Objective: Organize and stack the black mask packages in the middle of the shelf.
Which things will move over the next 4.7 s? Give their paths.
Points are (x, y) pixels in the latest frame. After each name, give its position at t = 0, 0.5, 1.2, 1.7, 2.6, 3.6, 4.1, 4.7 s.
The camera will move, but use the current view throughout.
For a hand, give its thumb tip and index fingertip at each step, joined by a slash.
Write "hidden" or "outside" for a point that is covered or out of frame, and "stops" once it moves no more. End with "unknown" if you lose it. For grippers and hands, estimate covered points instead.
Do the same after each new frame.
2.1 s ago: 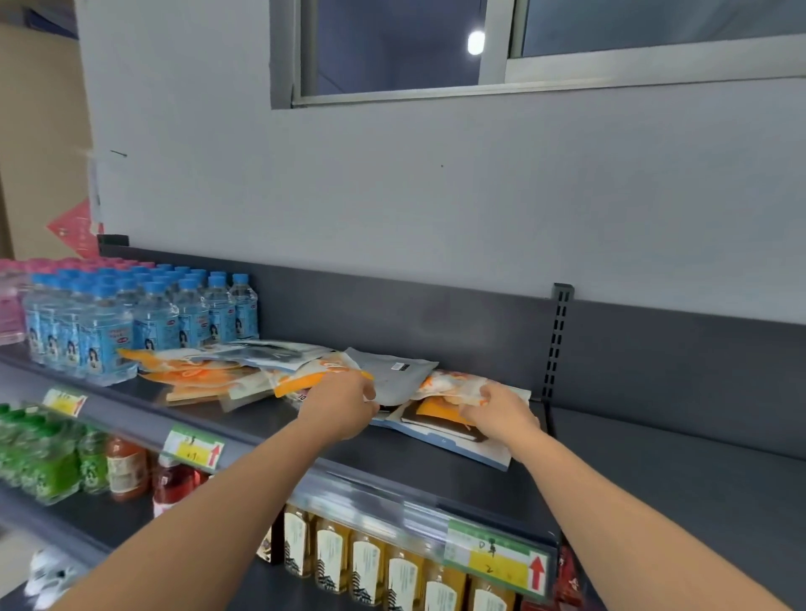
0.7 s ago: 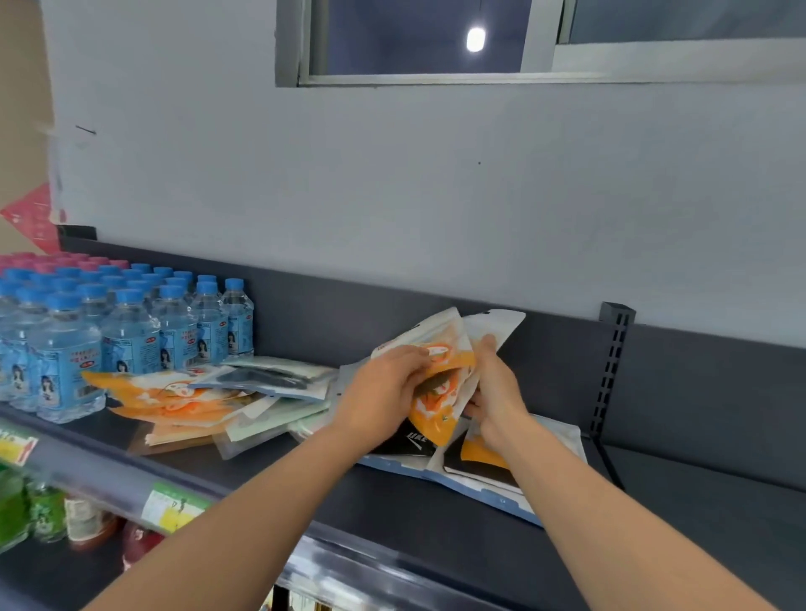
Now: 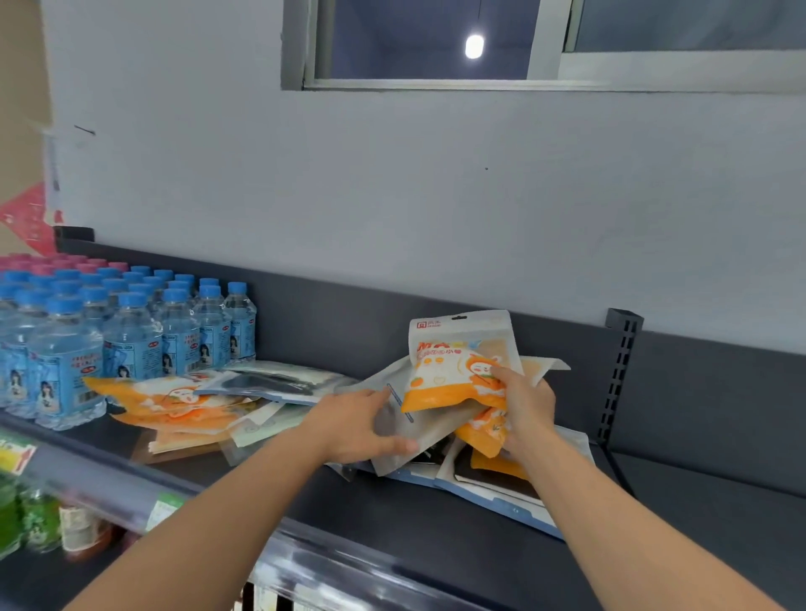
orange mask packages: (462, 372) (454, 356) (432, 360) (437, 362) (428, 375) (426, 373) (438, 369) (470, 384)
black mask package: (401, 413) (357, 351) (313, 367) (321, 404) (360, 412) stops
black mask packages: (271, 383) (271, 383) (271, 383) (271, 383) (288, 381) (278, 333) (304, 294) (354, 416)
left hand: (416, 440)/(391, 397) (299, 338)/(317, 328) (257, 364)/(269, 349) (364, 446)/(334, 419) (277, 401)/(284, 385) (235, 320)/(252, 321) (254, 309)/(274, 300) (339, 407)/(333, 400)
right hand: (486, 365)/(500, 368) (479, 357)/(484, 366) (455, 357)/(466, 364) (461, 357)/(473, 362) (452, 371)/(463, 375) (451, 367)/(462, 376) (464, 359)/(475, 367) (498, 376)/(512, 376)

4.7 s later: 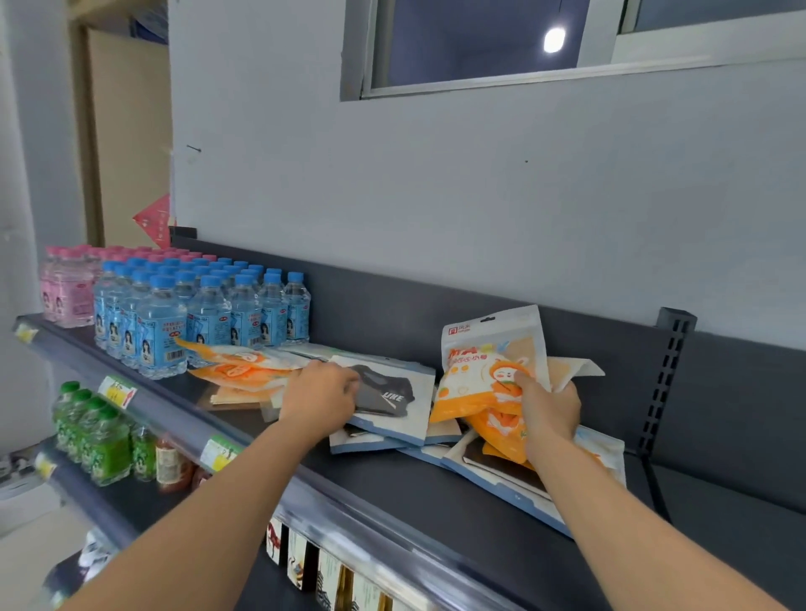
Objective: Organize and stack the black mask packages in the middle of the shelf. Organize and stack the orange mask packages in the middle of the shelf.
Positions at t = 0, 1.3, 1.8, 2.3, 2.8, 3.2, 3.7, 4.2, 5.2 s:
orange mask packages: (491, 374) (472, 352) (623, 373) outside outside outside outside outside outside
black mask package: (422, 432) (380, 406) (504, 452) (709, 546) outside (795, 608) outside outside hidden
black mask packages: (378, 393) (374, 347) (497, 380) (655, 454) (689, 495) (674, 508) (690, 520) (695, 513) (762, 526)
left hand: (360, 382)/(359, 376) (358, 359)/(340, 340) (473, 386)/(441, 365) (672, 458)/(639, 433) (778, 525)/(735, 500) (757, 522)/(683, 482) outside/(719, 517) outside/(746, 521) (514, 508)/(507, 496)
right hand: (518, 368)/(538, 371) (505, 364)/(529, 349) (690, 393)/(718, 392) outside outside outside outside outside (704, 559)/(714, 556)

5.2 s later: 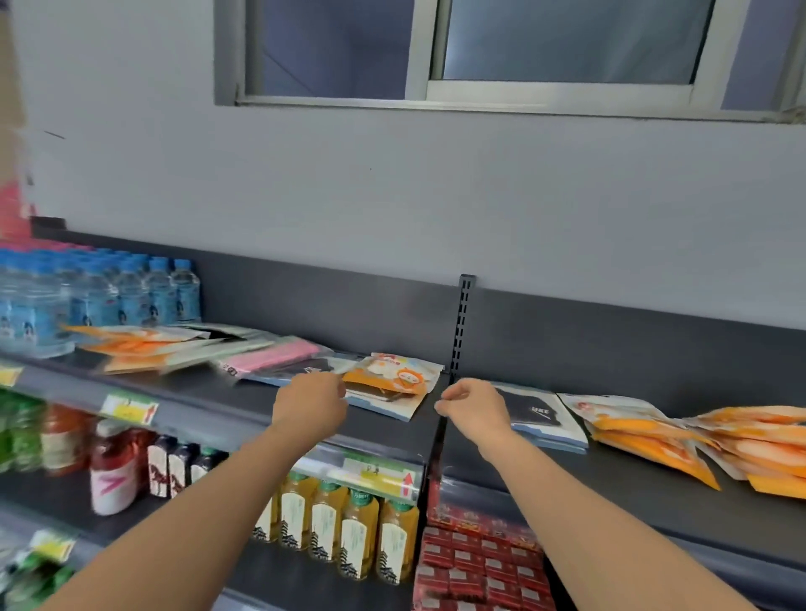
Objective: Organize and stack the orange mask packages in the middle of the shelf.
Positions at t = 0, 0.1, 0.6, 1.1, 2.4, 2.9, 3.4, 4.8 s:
orange mask package: (393, 374) (393, 374) (381, 370) (308, 361) (235, 347) (260, 341) (275, 331) (249, 338)
bunch of orange mask packages: (136, 340) (136, 340) (136, 340) (136, 340) (86, 338) (150, 323) (207, 323) (186, 348)
left hand: (340, 396)/(341, 393) (316, 391)/(316, 387) (278, 378)/(281, 376) (260, 363)/(254, 344) (168, 323)/(158, 338) (137, 321)/(143, 331) (235, 318)/(232, 315) (163, 352)/(184, 311)
right hand: (438, 402)/(440, 398) (411, 396)/(411, 393) (348, 398)/(367, 375) (320, 365)/(339, 360) (238, 357)/(279, 329) (271, 344)/(287, 332) (260, 341)/(260, 330) (239, 330)/(251, 335)

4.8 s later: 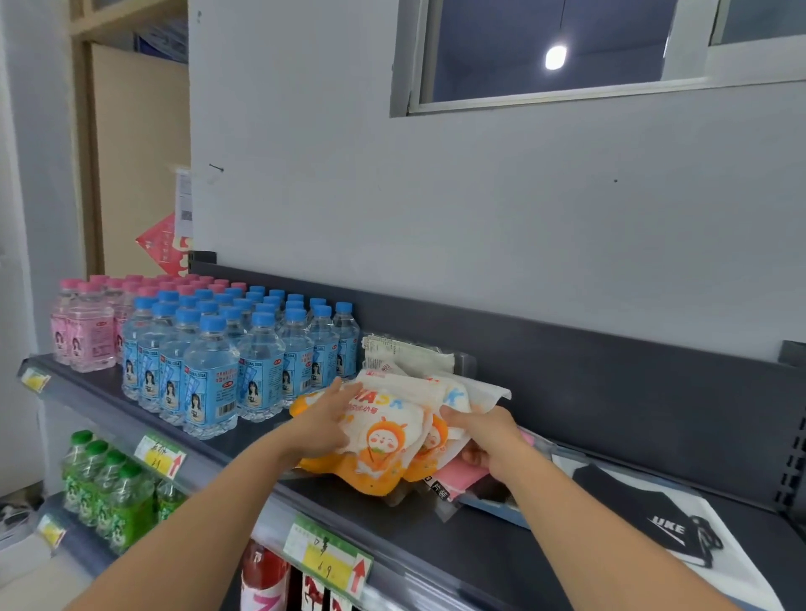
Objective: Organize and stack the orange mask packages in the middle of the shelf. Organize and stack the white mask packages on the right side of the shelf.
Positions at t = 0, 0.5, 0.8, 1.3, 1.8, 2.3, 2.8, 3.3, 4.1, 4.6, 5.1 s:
orange mask package: (447, 422) (454, 427) (450, 428) (481, 401) (531, 377) (754, 437) outside outside outside outside outside
bunch of orange mask packages: (371, 435) (374, 438) (370, 429) (414, 406) (471, 385) (643, 411) outside outside outside outside outside
left hand: (344, 439)/(363, 378) (376, 424)/(334, 383) (369, 419)/(339, 400) (401, 403)/(394, 392) (465, 395)/(452, 382) (611, 453)/(630, 421) outside outside outside outside outside
right hand: (438, 412)/(450, 418) (444, 412)/(450, 414) (447, 402)/(452, 416) (478, 384)/(460, 389) (510, 385)/(522, 381) (713, 461)/(738, 444) outside outside outside outside outside

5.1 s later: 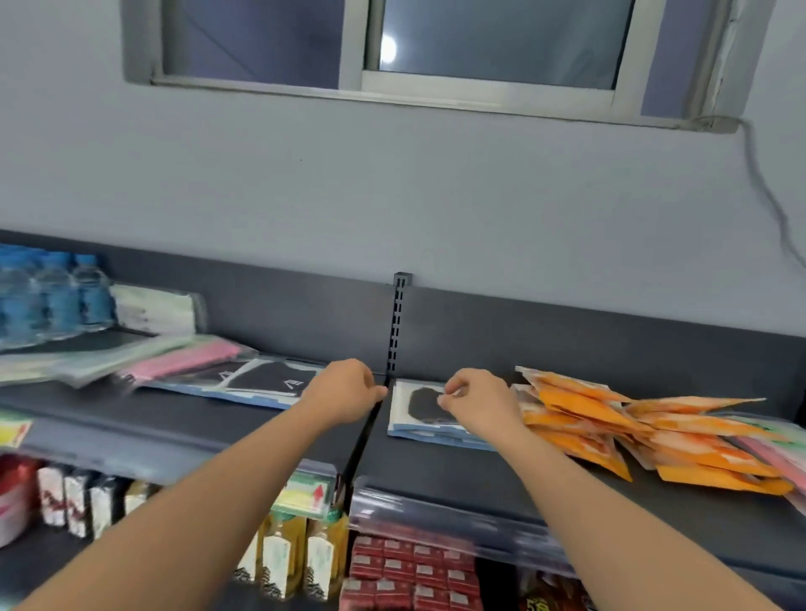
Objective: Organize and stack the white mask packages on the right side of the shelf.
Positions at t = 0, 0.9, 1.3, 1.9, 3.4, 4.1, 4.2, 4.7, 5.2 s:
stack of white mask packages: (145, 360) (145, 360) (136, 342) (128, 349) (82, 319) (38, 356) (38, 356) (54, 358) (42, 361)
white mask package: (156, 310) (156, 310) (156, 310) (156, 310) hidden (161, 307) (164, 308) (125, 269) (108, 347)
left hand: (384, 385)/(367, 399) (134, 386)/(115, 362) (152, 376)/(134, 363) (117, 357)/(106, 331) (73, 316)/(79, 320) (36, 352)/(31, 355) (39, 352)/(33, 356) (51, 345)/(53, 334) (53, 325)/(62, 348)
right hand: (438, 395)/(442, 393) (221, 394)/(234, 389) (183, 366)/(184, 373) (167, 344)/(183, 340) (114, 317)/(133, 301) (153, 301)/(187, 285) (156, 301)/(184, 288) (150, 264)/(152, 275) (120, 307)/(133, 307)

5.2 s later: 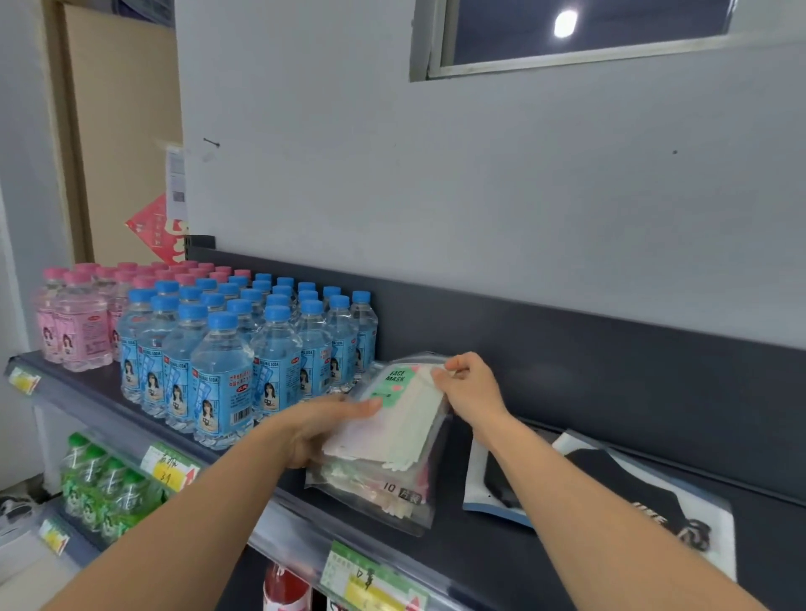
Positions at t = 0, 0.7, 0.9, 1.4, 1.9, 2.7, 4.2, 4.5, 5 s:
stack of white mask packages: (378, 454) (387, 451) (388, 452) (388, 452) (411, 435) (687, 452) outside outside hidden
white mask package: (397, 409) (399, 420) (399, 421) (398, 422) (417, 407) (676, 419) outside outside hidden
pair of black mask packages: (617, 498) (535, 488) (532, 488) (527, 476) (533, 446) outside outside stops
left hand: (384, 401)/(369, 419) (387, 439)/(369, 435) (388, 441)/(371, 436) (389, 439)/(370, 430) (409, 427)/(397, 416) (688, 451)/(634, 401) outside outside unknown
right hand: (431, 369)/(442, 368) (509, 458)/(503, 421) (550, 446)/(549, 408) (573, 464)/(588, 466) (598, 457)/(589, 442) outside outside unknown

